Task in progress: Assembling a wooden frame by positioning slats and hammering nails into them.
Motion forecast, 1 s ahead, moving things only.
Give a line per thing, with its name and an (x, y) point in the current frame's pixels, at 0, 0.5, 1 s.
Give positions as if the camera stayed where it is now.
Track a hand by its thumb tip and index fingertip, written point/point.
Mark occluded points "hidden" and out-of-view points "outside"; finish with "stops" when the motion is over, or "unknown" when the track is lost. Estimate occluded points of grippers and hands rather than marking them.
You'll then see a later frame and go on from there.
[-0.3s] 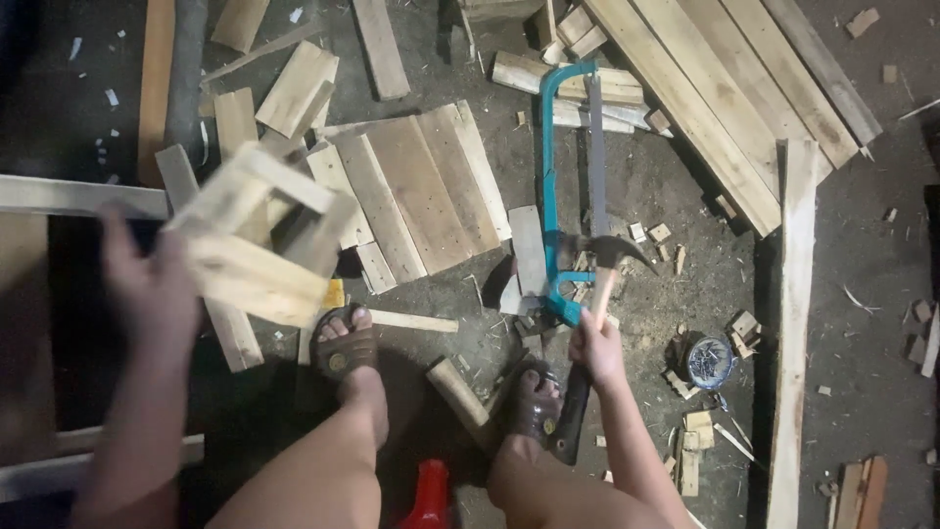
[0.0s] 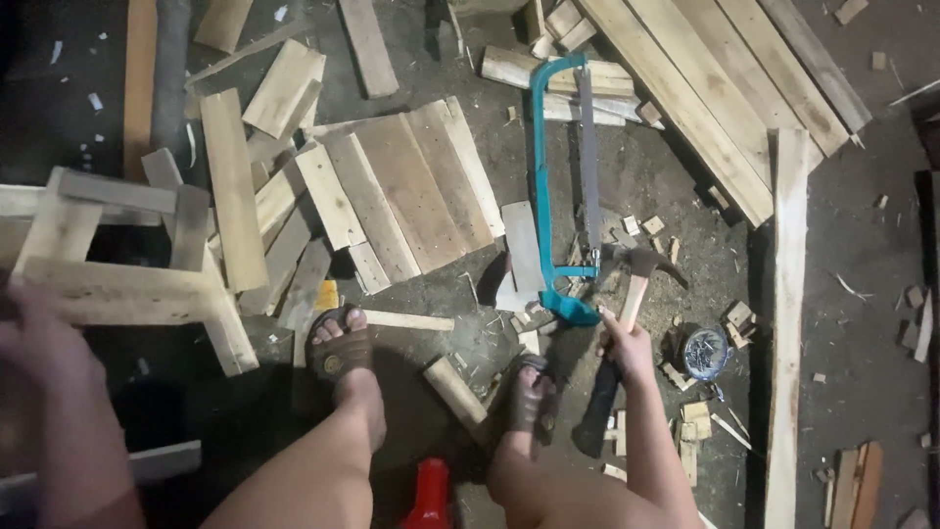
small wooden slat frame: (117, 253) (115, 277) (135, 291)
left hand: (16, 287)/(25, 276) outside (156, 294)/(133, 280)
right hand: (607, 317)/(608, 326) (620, 346)/(630, 349) (555, 330)/(567, 323)

